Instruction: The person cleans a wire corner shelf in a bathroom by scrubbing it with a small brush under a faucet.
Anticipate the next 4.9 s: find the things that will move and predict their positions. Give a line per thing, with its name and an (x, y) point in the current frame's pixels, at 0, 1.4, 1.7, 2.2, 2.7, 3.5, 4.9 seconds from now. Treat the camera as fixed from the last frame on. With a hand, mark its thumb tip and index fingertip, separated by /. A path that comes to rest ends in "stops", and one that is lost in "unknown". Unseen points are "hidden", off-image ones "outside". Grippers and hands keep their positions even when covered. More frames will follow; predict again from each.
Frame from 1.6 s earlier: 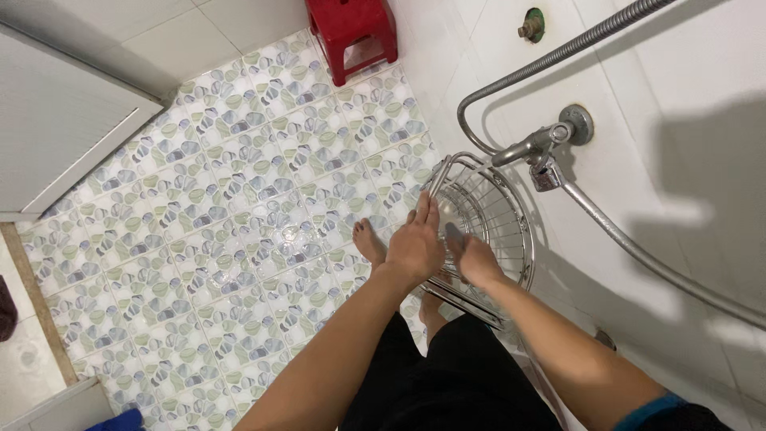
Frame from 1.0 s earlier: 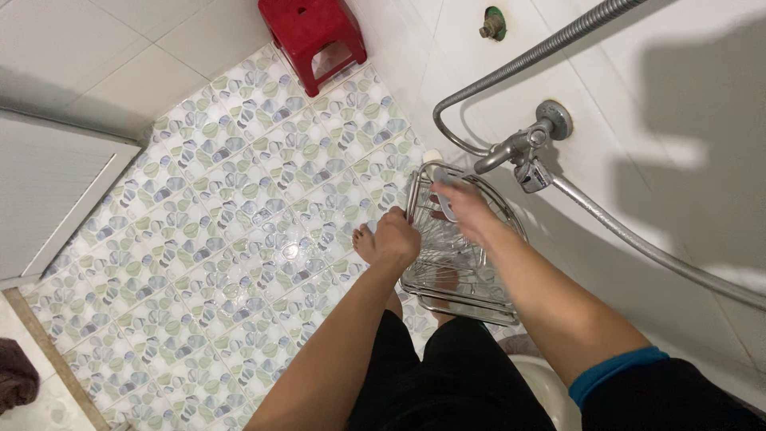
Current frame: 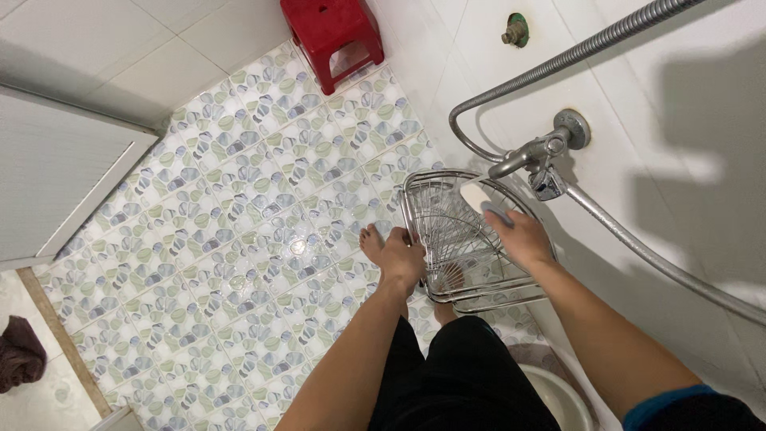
metal wire corner shelf: (469, 239) (466, 248) (478, 249) (465, 249) (463, 238) (459, 241) (475, 258)
small white brush with grey handle: (486, 205) (472, 214) (436, 215) (511, 212) (427, 212) (483, 195) (473, 230)
left hand: (418, 246)/(410, 238) (410, 254)/(371, 229) (421, 290)/(418, 247) (411, 278)/(402, 256) (417, 286)/(401, 267) (421, 289)/(404, 270) (421, 273)/(408, 242)
right hand: (486, 218)/(500, 231) (467, 225)/(484, 231) (434, 226)/(451, 230) (507, 221)/(526, 229) (427, 223)/(444, 229) (484, 204)/(504, 216) (483, 250)/(497, 239)

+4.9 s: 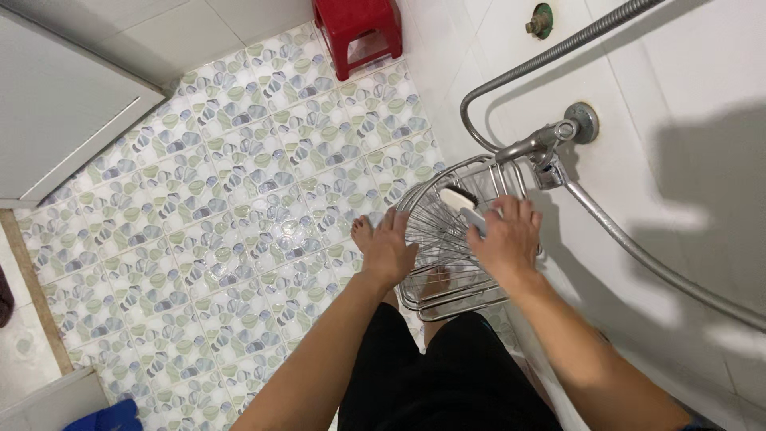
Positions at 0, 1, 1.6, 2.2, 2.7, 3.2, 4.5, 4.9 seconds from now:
small white brush with grey handle: (466, 208) (447, 195) (440, 205) (433, 218) (434, 215) (494, 145) (490, 185) (444, 199)
left hand: (410, 247)/(400, 216) (402, 250)/(406, 211) (403, 248)/(409, 209) (407, 246)/(409, 209) (402, 250)/(407, 211) (432, 195)/(436, 202) (440, 200)/(436, 173) (415, 241)/(409, 201)
right hand: (473, 229)/(488, 220) (438, 197)/(440, 211) (437, 218)/(446, 227) (429, 233)/(440, 238) (426, 231)/(438, 234) (490, 158)/(478, 156) (475, 198)/(492, 200) (434, 219)/(455, 218)

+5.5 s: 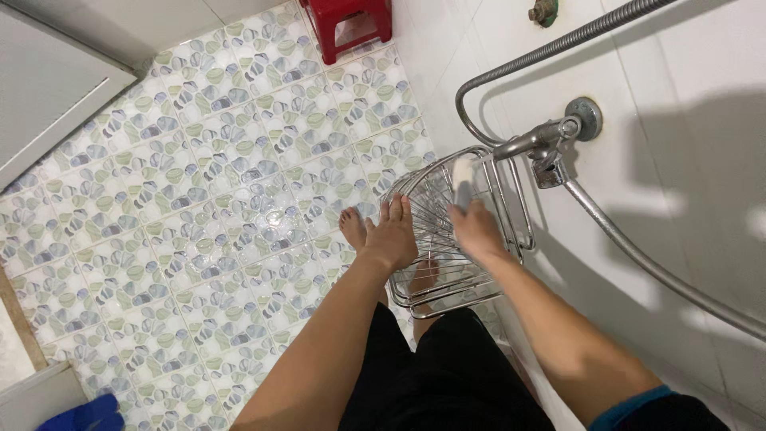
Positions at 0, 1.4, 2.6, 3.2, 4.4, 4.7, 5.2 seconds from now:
metal wire corner shelf: (456, 230) (454, 206) (451, 201) (450, 200) (455, 210) (454, 218) (449, 228)
small white brush with grey handle: (462, 186) (452, 187) (481, 182) (458, 172) (466, 204) (459, 202) (444, 203)
left hand: (404, 241)/(401, 199) (408, 274)/(392, 216) (421, 273)/(391, 212) (421, 278)/(391, 211) (401, 257)/(394, 202) (381, 254)/(392, 196) (363, 259)/(394, 209)
right hand: (452, 213)/(466, 220) (444, 213)/(463, 211) (491, 205)/(505, 193) (468, 187)/(482, 187) (468, 205)/(462, 222) (451, 207)/(439, 222) (436, 217)/(431, 232)

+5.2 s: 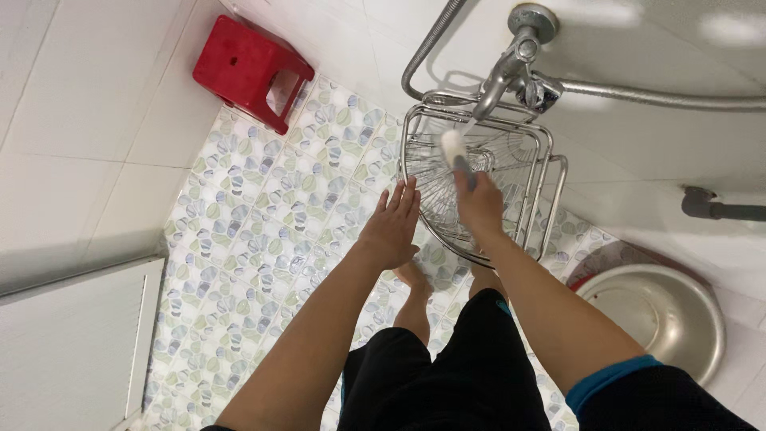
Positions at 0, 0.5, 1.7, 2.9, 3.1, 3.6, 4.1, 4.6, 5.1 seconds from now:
metal wire corner shelf: (476, 177) (471, 175) (474, 178) (473, 179) (469, 177) (468, 179) (467, 179) (465, 187) (465, 204)
small white brush with grey handle: (458, 158) (454, 163) (463, 153) (467, 175) (431, 191) (466, 186) (439, 208) (483, 217) (494, 255)
left hand: (417, 253)/(416, 194) (422, 255)/(407, 197) (415, 254)/(410, 195) (413, 254)/(407, 193) (413, 254)/(405, 193) (413, 256)/(403, 196) (415, 259)/(403, 196) (416, 232)/(404, 196) (432, 162)/(438, 106)
right hand: (458, 175)/(464, 191) (456, 177)/(464, 191) (457, 168)/(460, 186) (458, 189)/(462, 210) (440, 201)/(452, 214) (459, 200)/(463, 218) (447, 217)/(457, 232) (482, 238)/(494, 249) (494, 274)/(506, 280)

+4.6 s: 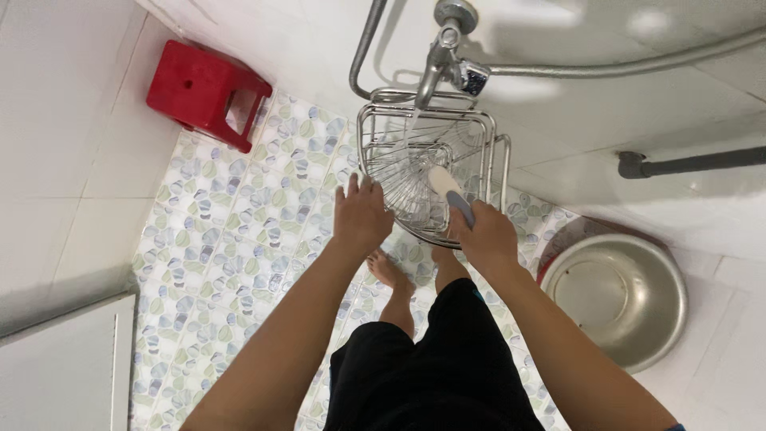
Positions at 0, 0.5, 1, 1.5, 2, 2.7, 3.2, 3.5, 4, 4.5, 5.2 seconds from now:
metal wire corner shelf: (431, 168) (432, 183) (418, 195) (445, 169) (449, 145) (459, 138) stops
small white brush with grey handle: (451, 194) (466, 228) (474, 214) (495, 133) (498, 105) (434, 134) (424, 132) (422, 130) (423, 129) (422, 130) (431, 151)
left hand: (391, 218)/(375, 186) (395, 147)/(393, 93) (373, 159)/(372, 138) (385, 193)/(382, 182) (389, 172)/(387, 164) (396, 186)/(384, 137) (396, 188)/(394, 141) (395, 190)/(393, 143) (395, 191)/(390, 144) stops
right hand: (453, 213)/(467, 223) (468, 245)/(481, 251) (480, 230)/(497, 236) (507, 142)/(526, 132) (513, 111)/(527, 99) (433, 151)/(446, 161) (417, 150)/(427, 165) (414, 145)/(423, 163) (417, 146)/(430, 158) (416, 149)/(425, 165) (431, 169)/(443, 181)

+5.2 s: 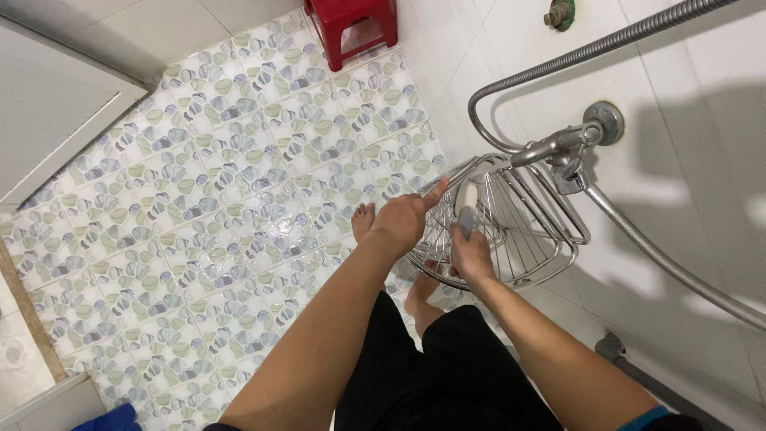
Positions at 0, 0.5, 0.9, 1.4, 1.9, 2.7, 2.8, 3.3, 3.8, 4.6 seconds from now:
metal wire corner shelf: (496, 220) (484, 215) (482, 209) (469, 210) (466, 213) (474, 209) stops
small white brush with grey handle: (467, 208) (453, 211) (476, 177) (481, 189) (498, 207) (483, 173) (478, 171) (482, 185) (488, 213) (485, 175)
left hand: (410, 218)/(443, 183) (396, 208)/(429, 174) (418, 202)/(429, 161) (429, 217)/(425, 171) (430, 223)/(427, 183) (435, 229)/(428, 216) (435, 231)/(428, 215) (434, 230)/(424, 221) (432, 228)/(424, 219) (439, 246)/(422, 218)
right hand: (455, 222)/(455, 238) (445, 226)/(450, 242) (468, 202)/(480, 202) (478, 212)/(498, 211) (496, 226)/(517, 222) (480, 194)/(500, 199) (473, 192)/(492, 192) (480, 208)/(501, 212) (488, 229)/(510, 231) (492, 190)/(510, 199)

